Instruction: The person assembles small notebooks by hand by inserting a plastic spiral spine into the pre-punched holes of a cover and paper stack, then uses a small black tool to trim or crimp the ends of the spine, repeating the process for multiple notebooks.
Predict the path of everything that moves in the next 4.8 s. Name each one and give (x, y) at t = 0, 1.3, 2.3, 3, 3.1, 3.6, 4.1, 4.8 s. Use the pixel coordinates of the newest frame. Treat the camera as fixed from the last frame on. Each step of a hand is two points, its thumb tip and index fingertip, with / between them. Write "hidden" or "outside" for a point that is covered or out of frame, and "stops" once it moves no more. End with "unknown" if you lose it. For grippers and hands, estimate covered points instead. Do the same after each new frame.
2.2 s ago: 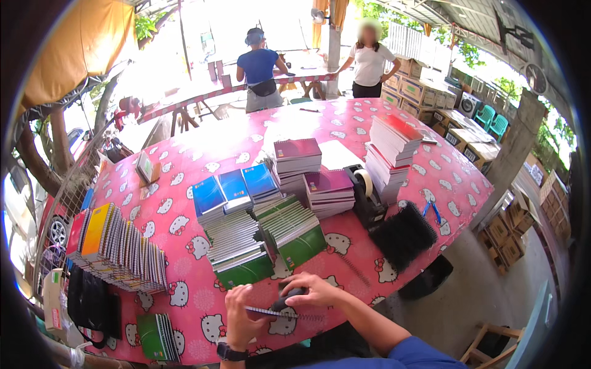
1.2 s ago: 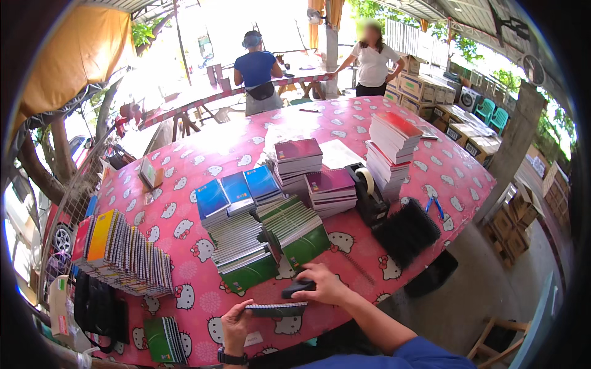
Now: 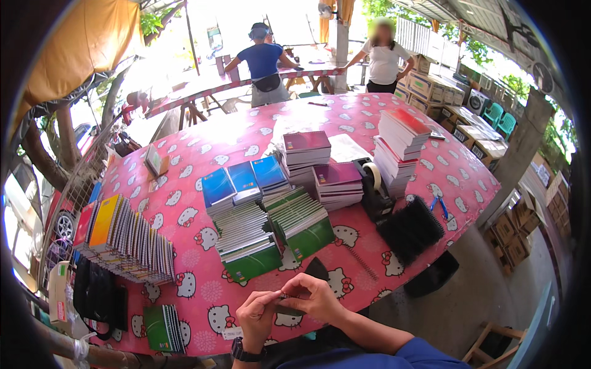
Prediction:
black wedge-shaped tool: (317, 270) (317, 270) (317, 270) (317, 270) (317, 270) (317, 270) (307, 281) (316, 307)
small green notebook: (286, 305) (148, 335) (157, 326) stops
small green notebook: (253, 265) (253, 265) (254, 259) (280, 305) (281, 304) (281, 304) (265, 308) (284, 312)
black spiral coil: hidden (141, 324) (168, 325) stops
black spiral coil: (361, 262) hidden (360, 279) (321, 289) (311, 293) (314, 298) (311, 308) (325, 314)
left hand: (276, 299)/(278, 291) (118, 324)/(122, 321) (250, 255)/(250, 245) (276, 309)/(278, 302) (277, 308)/(279, 301) (287, 310)/(284, 296) (298, 314)/(292, 307) (285, 314)/(284, 308)
right hand: (283, 300)/(282, 289) (336, 273)/(333, 266) (348, 273)/(347, 269) (321, 289)/(314, 279) (314, 299)/(306, 289) (309, 303)/(297, 290) (305, 295)/(310, 264) (323, 311)/(307, 303)

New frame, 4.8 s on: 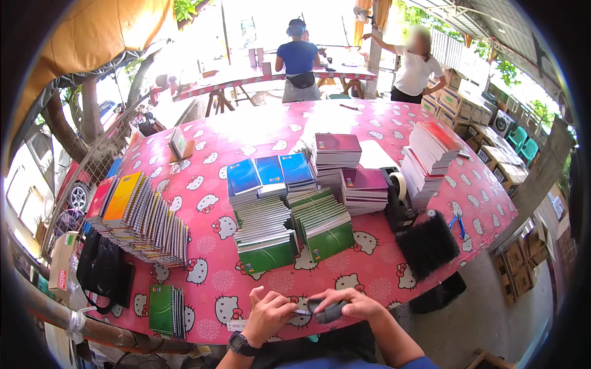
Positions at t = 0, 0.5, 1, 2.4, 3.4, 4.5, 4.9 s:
black wedge-shaped tool: (327, 310) (312, 310) (302, 301) (321, 282) (340, 278) (329, 284) (330, 283)
small green notebook: (294, 311) (285, 308) (272, 298) (292, 309) (300, 300) (162, 309) (161, 307)
black spiral coil: (334, 318) (328, 315) (308, 309) (294, 302) (313, 293) (174, 309) (171, 308)
left hand: (293, 313)/(294, 307) (290, 314)/(292, 297) (271, 299)/(252, 273) (269, 299)/(270, 290) (299, 297)/(296, 288) (147, 323)/(141, 323) (221, 282)/(213, 271)
right hand: (333, 314)/(318, 305) (316, 311)/(307, 303) (309, 304)/(299, 298) (316, 295)/(320, 279) (303, 299)/(306, 284) (339, 277)/(337, 266) (326, 295)/(325, 275)

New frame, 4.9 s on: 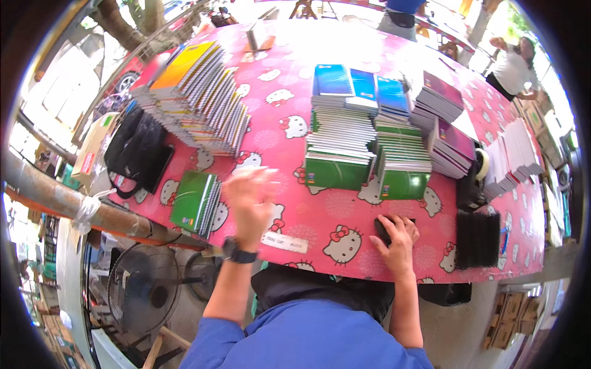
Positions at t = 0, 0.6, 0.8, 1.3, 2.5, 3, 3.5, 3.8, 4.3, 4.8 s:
black wedge-shaped tool: (386, 229) (397, 230) (397, 230) (397, 230) (394, 229) (399, 239) (378, 239) (377, 243) (369, 236) (350, 225)
small green notebook: (334, 174) (345, 200) (345, 226) (348, 233) (338, 234) (340, 240) (333, 239) (334, 233) (334, 236) (339, 237)
black spiral coil: hidden hidden hidden (427, 242) (378, 258) (380, 269) (360, 263) (363, 261) (365, 261) (349, 246)
black spiral coil: hidden hidden hidden (439, 229) (429, 247) stops
small bunch of black spiral coils: (464, 240) (464, 240) (461, 235) (456, 237) (451, 243) stops
left hand: (275, 186)/(271, 170) (335, 194)/(345, 186) (336, 225)/(350, 218) (345, 236)/(357, 231) (368, 255)/(365, 244) (348, 252)/(350, 240) (341, 250)/(341, 242) (345, 240)/(334, 209) (340, 244)/(327, 223) (342, 244)/(327, 223)
right hand: (374, 239)/(382, 217) (449, 234)/(459, 225) (456, 233)/(468, 224) (445, 225)/(451, 213) (386, 236)/(411, 218) (385, 252)/(390, 237) (374, 253)/(371, 240) (373, 251)/(367, 234) (364, 247)/(357, 227) (365, 238)/(356, 219)

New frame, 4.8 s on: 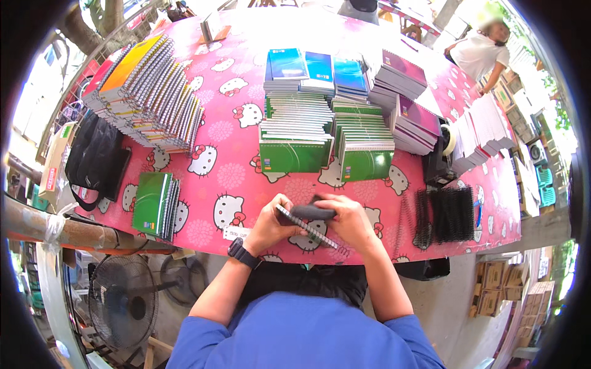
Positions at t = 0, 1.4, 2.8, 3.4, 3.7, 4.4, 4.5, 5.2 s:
black wedge-shaped tool: (312, 211) (322, 212) (322, 212) (322, 212) (315, 216) (340, 222) (340, 222) (353, 207)
small green notebook: (303, 225) (308, 261) (274, 260) (258, 244) (148, 205) stops
small green notebook: (292, 158) (292, 158) (292, 158) (292, 158) (292, 158) (292, 158) (292, 159) (288, 219)
black spiral coil: (316, 232) (337, 262) (311, 250) (194, 199) (149, 175) (154, 189) (155, 191) (161, 205)
left hand: (307, 232)/(289, 212) (320, 238)/(310, 228) (286, 239)/(280, 231) (259, 217)/(257, 207) (137, 178)/(137, 177) (179, 184)/(166, 174) (179, 184)/(164, 170) (287, 225)/(303, 213)
right hand: (331, 223)/(318, 204) (311, 240)/(322, 231) (288, 244)/(293, 232) (277, 233)/(280, 218) (306, 221)/(314, 194) (338, 199)/(340, 189) (320, 173)/(321, 161) (337, 217)/(341, 210)

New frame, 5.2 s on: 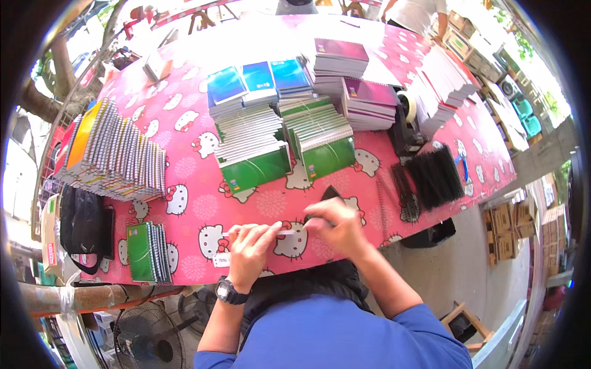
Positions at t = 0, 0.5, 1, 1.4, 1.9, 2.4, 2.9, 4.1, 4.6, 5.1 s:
black wedge-shaped tool: (328, 203) (326, 210) (326, 210) (326, 210) (326, 210) (327, 213) (332, 241) (324, 200) (310, 212) (322, 212)
small green notebook: (265, 233) (269, 233) (271, 226) (269, 220) (269, 224) (269, 227) (275, 233) (275, 220) stops
black spiral coil: (381, 205) (381, 207) (388, 196) (325, 214) (321, 225) (326, 236) (322, 242) (312, 213) (308, 210) (313, 212)
left hand: (267, 239)/(278, 224) (281, 239)/(289, 228) (285, 231)/(294, 219) (289, 225)/(291, 213) (292, 231)/(293, 221) (307, 241)/(305, 228) (288, 240)/(282, 231) (273, 220)/(261, 207) (260, 211)/(254, 206) (260, 223)/(253, 214)
right hand: (313, 218)/(315, 209) (375, 189)/(383, 183) (387, 180)/(390, 179) (322, 219)/(316, 208) (315, 229)/(303, 212) (330, 214)/(331, 187) (356, 234)/(320, 236) (327, 225)/(322, 191) (321, 233)/(315, 203) (331, 237)/(319, 200)

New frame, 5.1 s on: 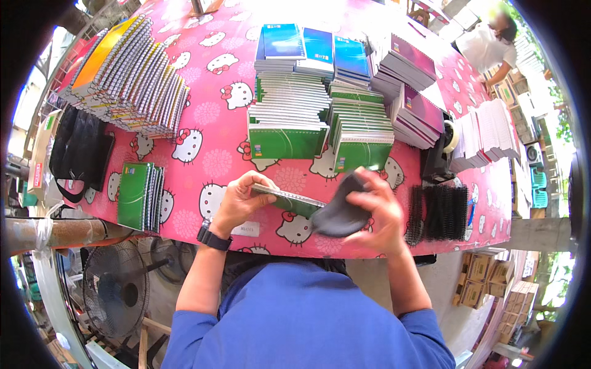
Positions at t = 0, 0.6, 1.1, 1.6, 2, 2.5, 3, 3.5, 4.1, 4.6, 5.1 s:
black wedge-shaped tool: (342, 210) (343, 228) (315, 213) (306, 194) (292, 197) (306, 183) (306, 183) (306, 183) (306, 183) (305, 192) (350, 194)
small green notebook: (288, 201) (287, 212) (285, 212) (286, 210) (280, 207) (300, 205) (303, 208) (297, 212) (149, 177) (134, 192) (133, 203)
black spiral coil: (332, 208) (341, 237) (328, 234) (318, 225) (313, 224) (306, 203) (316, 208) (313, 213) (140, 157) (151, 194) (148, 195)
left hand: (273, 199)/(269, 187) (300, 220)/(294, 212) (298, 224)/(293, 198) (287, 216)/(270, 200) (287, 215)/(271, 200) (299, 207)/(291, 197) (298, 210)/(291, 200) (298, 214)/(293, 206) (128, 195)/(120, 185) (151, 194)/(111, 178) (166, 175)/(149, 160)
right hand: (342, 239)/(344, 199) (362, 236)/(338, 215) (332, 239)/(318, 211) (314, 220)/(307, 197) (308, 219)/(299, 196) (303, 211)/(305, 191) (302, 213)/(307, 196) (297, 216)/(308, 205) (328, 188)/(340, 156) (305, 219)/(305, 184) (336, 213)/(352, 183)

